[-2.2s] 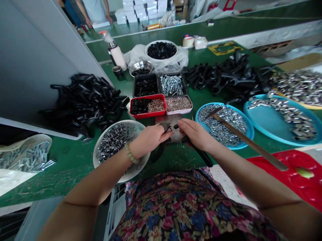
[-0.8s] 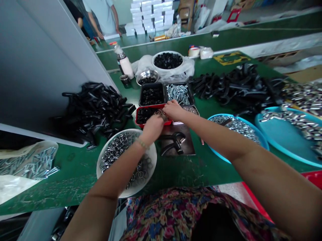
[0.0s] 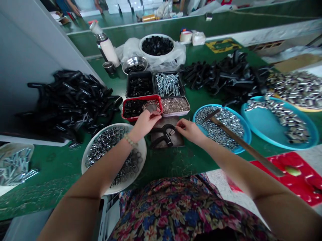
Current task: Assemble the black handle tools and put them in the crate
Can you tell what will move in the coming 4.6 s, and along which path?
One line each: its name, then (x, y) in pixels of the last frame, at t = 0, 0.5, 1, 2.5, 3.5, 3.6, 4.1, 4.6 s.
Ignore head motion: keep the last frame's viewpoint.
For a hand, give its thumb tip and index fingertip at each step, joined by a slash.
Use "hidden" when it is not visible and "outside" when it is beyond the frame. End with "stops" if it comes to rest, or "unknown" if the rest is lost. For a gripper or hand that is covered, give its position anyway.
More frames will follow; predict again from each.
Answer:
wooden-handled hammer: (241, 142) (236, 140) (227, 149) (237, 141) stops
black handle with forked end: (159, 130) (163, 129) (162, 129) (173, 138) (173, 140) stops
left hand: (160, 116)/(161, 113) (163, 130)/(167, 124) (164, 142)/(164, 133) (171, 103)/(169, 105) (165, 129)/(164, 130) (165, 130)/(164, 130) (165, 136)/(164, 136) (165, 138)/(163, 137)
right hand: (177, 127)/(177, 127) (207, 126)/(208, 120) (202, 128)/(202, 123) (175, 105)/(175, 104) (172, 119)/(170, 120) (171, 120)/(170, 120) (168, 122)/(168, 123) (170, 123)/(168, 123)

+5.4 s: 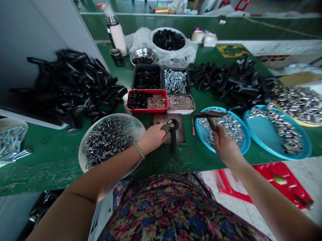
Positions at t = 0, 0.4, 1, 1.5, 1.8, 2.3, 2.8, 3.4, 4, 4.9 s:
wooden-handled hammer: (223, 143) (196, 132) (205, 141) (209, 140) (209, 141) (207, 145) (191, 139) (230, 135) (239, 146) (239, 146)
black handle tool with metal fitting: (167, 129) (166, 128) (165, 130) (165, 130) (168, 127) (169, 127) (164, 133) (165, 129) (179, 132) (181, 126)
black handle with forked end: (174, 137) (172, 137) (174, 137) (174, 137) (175, 136) (174, 137) (174, 138) (174, 136) (192, 136) (191, 129)
left hand: (167, 134)/(163, 134) (166, 134)/(164, 134) (166, 112)/(162, 111) (179, 96)/(177, 98) (173, 124)/(171, 124) (171, 130)/(169, 129) (160, 143)/(163, 137) (145, 101)/(145, 99) (152, 109)/(158, 108) (158, 124)/(155, 117)
right hand: (212, 131)/(211, 121) (187, 126)/(184, 115) (190, 132)/(187, 118) (202, 129)/(202, 120) (202, 131)/(201, 121) (199, 135)/(198, 125) (187, 140)/(184, 127) (220, 129)/(222, 119) (190, 129)/(190, 132) (186, 131)/(183, 125)

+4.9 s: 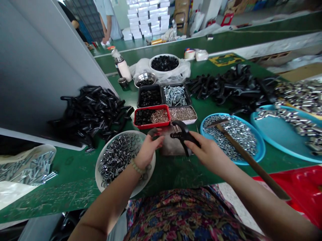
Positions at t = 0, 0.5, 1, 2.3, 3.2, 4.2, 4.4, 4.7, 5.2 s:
black handle tool with metal fitting: (183, 137) (120, 146) (92, 137) (80, 173) stops
black handle with forked end: (192, 139) (130, 157) hidden (87, 180) stops
silver bolt with black knob: hidden hidden hidden (175, 149) (167, 154) (228, 147) (212, 147) (206, 149) (199, 147)
left hand: (163, 137)/(159, 132) (121, 152)/(120, 148) (103, 137)/(102, 135) (174, 152)/(175, 146) (157, 142)/(155, 143) (218, 137)/(219, 134) (206, 139)/(205, 136) (201, 145)/(201, 141) (188, 143)/(191, 145)
right hand: (188, 142)/(186, 136) (165, 119)/(161, 119) (177, 104)/(176, 104) (178, 145)/(176, 142) (174, 163)/(166, 161) (233, 153)/(230, 147) (219, 154)/(213, 148) (212, 151)/(207, 148) (202, 148)/(196, 145)

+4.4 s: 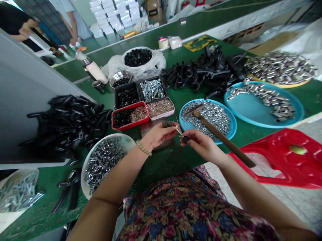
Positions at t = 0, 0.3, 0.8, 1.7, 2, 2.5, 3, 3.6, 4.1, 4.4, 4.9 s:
silver bolt with black knob: (183, 136) (173, 139) (166, 139) (158, 139) (160, 131) (153, 146) (164, 138) (160, 143) (161, 147) (158, 146) hidden
black curved handle: hidden hidden hidden hidden (98, 134) (130, 155) (149, 159) (146, 148) (150, 145) (147, 143) (142, 136)
left hand: (176, 129)/(176, 126) (167, 137)/(169, 133) (156, 137)/(159, 138) (101, 135)/(98, 134) (96, 134)/(95, 129) (150, 133)/(150, 132) (148, 148)/(146, 139) (155, 139)/(151, 134) (159, 147)/(155, 136) (154, 145)/(152, 134) (147, 137)/(146, 127)
right hand: (188, 141)/(183, 136) (178, 141)/(176, 138) (169, 140)/(166, 137) (160, 141)/(160, 138) (162, 134)/(162, 130) (163, 152)/(151, 150) (168, 143)/(163, 138) (164, 146)/(163, 142) (162, 148)/(164, 141) (158, 147)/(161, 139) (142, 122)/(143, 122)

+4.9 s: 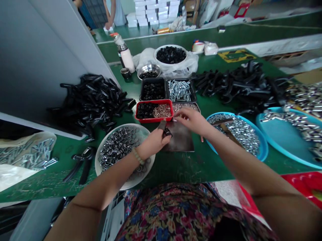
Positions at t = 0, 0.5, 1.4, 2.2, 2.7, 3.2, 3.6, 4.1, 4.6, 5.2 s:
wooden-handled hammer: (241, 147) (241, 147) (241, 147) (202, 145) (261, 141) stops
black curved handle: (167, 133) (175, 138) (177, 136) (178, 137) (181, 128) (180, 130) (176, 135) (175, 132) (182, 133) (188, 139)
small silver metal sleeve: hidden hidden hidden hidden hidden hidden (197, 128) (181, 130) (188, 132) (184, 129)
left hand: (174, 137)/(172, 126) (175, 142)/(179, 133) (177, 143)/(175, 128) (176, 142)/(175, 129) (176, 119)/(185, 122) (187, 127)/(178, 119) (181, 123)/(176, 122) (186, 136)/(178, 118) (194, 137)/(193, 128) (200, 136)/(197, 132)
right hand: (173, 120)/(172, 120) (166, 107)/(164, 106) (179, 131)/(180, 131) (193, 134)/(189, 125) unknown

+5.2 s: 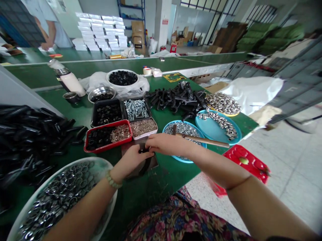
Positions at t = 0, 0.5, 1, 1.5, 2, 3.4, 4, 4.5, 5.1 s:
wooden-handled hammer: (197, 139) (197, 139) (197, 139) (197, 139) (197, 139) (197, 139) (197, 139) (197, 139) (201, 147)
black curved handle: (146, 157) (135, 151) (137, 163) (139, 172) (136, 178) (137, 164) (134, 164) (135, 163) (138, 163)
small silver metal sleeve: (139, 149) (137, 147) (131, 145) (138, 152) (138, 156) (143, 158) stops
black handle with forked end: hidden hidden (203, 121) (173, 142) (161, 176) (134, 153) (130, 155) (132, 153) (136, 153)
left hand: (153, 153)/(152, 149) (140, 151)/(137, 149) (135, 148)/(133, 153) (141, 157)/(137, 161) (140, 163)/(139, 161) (129, 156)/(129, 156) (117, 133)/(119, 133) (133, 153)/(134, 149) (137, 159)/(136, 160)

